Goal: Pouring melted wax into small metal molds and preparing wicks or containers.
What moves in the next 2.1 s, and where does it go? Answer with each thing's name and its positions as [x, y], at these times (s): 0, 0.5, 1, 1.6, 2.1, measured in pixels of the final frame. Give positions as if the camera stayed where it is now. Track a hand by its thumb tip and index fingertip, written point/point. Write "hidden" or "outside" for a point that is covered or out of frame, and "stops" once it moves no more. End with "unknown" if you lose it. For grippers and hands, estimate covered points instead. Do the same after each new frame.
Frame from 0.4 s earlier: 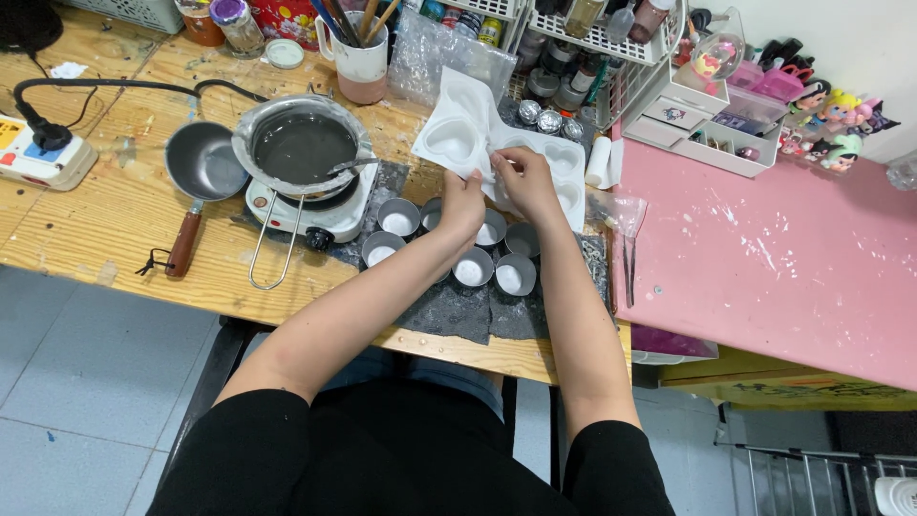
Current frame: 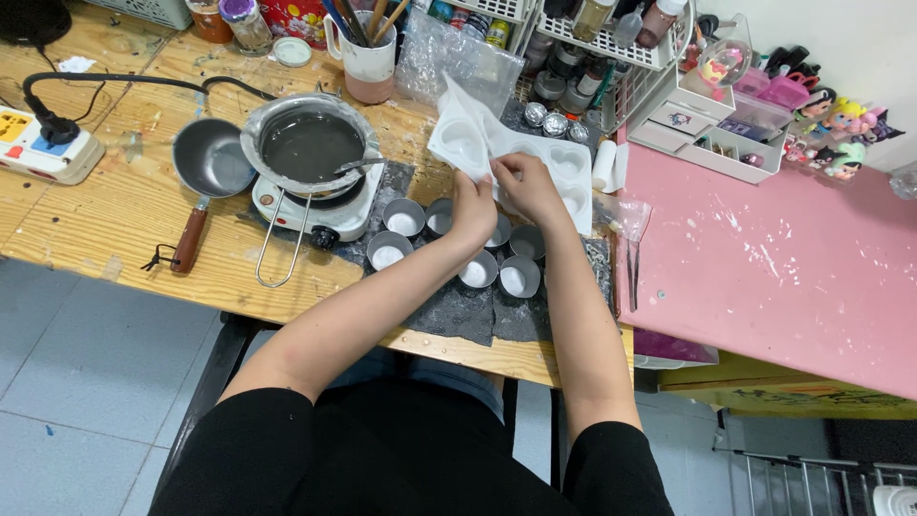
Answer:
white silicone mold tray: [512, 158] [512, 154] [507, 173] [509, 174] [502, 176]
small translucent wax piece: hidden hidden [500, 168] [492, 182] [526, 173]
left hand: [485, 173]/[479, 177] [487, 175]/[487, 178] [513, 193]/[505, 210] [492, 202]/[481, 173] [500, 173]/[500, 180]
right hand: [493, 163]/[494, 162] [510, 146]/[512, 153] [493, 162]/[496, 159] [496, 178]/[499, 174] [523, 176]/[527, 167]

